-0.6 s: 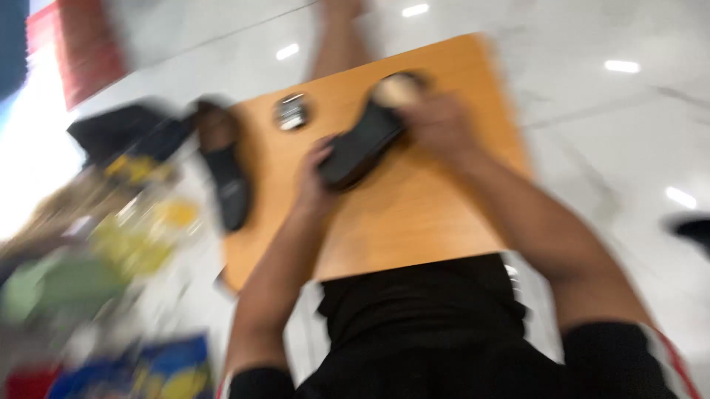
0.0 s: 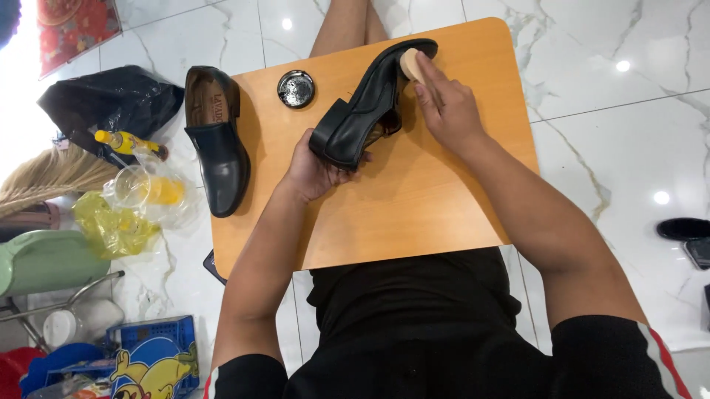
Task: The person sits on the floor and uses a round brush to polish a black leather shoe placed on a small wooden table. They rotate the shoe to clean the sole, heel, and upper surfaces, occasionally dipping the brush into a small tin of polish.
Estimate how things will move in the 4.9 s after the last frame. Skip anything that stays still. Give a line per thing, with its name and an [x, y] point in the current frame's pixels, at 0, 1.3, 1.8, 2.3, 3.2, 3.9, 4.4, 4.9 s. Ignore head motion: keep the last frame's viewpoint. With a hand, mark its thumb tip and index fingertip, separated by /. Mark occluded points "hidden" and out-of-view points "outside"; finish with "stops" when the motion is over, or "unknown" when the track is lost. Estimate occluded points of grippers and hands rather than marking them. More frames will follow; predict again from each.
small wooden polish brush: [416, 69] [382, 104] [397, 80] [385, 95] [405, 63] [407, 73] [396, 83] [397, 83]
left hand: [322, 126]/[361, 133] [312, 125]/[345, 117] [340, 136]/[343, 120] [342, 141]/[340, 125] [341, 140]/[339, 127] [313, 123]/[330, 141] stops
right hand: [418, 86]/[419, 54] [390, 124]/[389, 110] [401, 100]/[392, 73] [394, 115]/[387, 89] [408, 89]/[412, 49] [415, 94]/[407, 61] [402, 103]/[397, 70] [405, 100]/[397, 70]

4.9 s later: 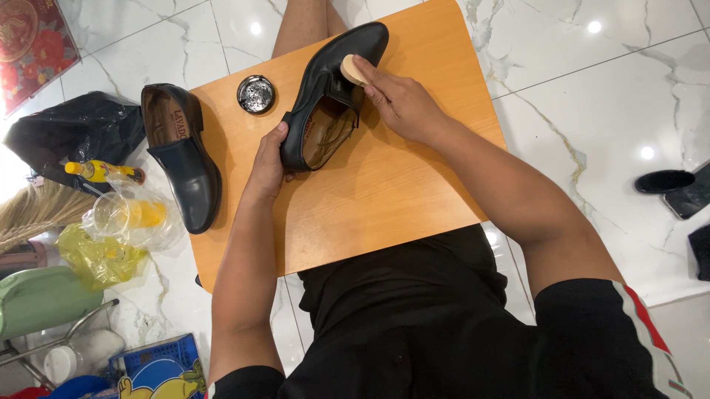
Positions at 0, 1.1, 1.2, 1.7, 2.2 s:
small wooden polish brush: [357, 72] [367, 74] [370, 64] [371, 63] [372, 122]
right hand: [368, 88]/[355, 59] [389, 64]/[369, 69] [390, 59]/[374, 59] [386, 66]/[376, 57] [377, 88]/[376, 113]

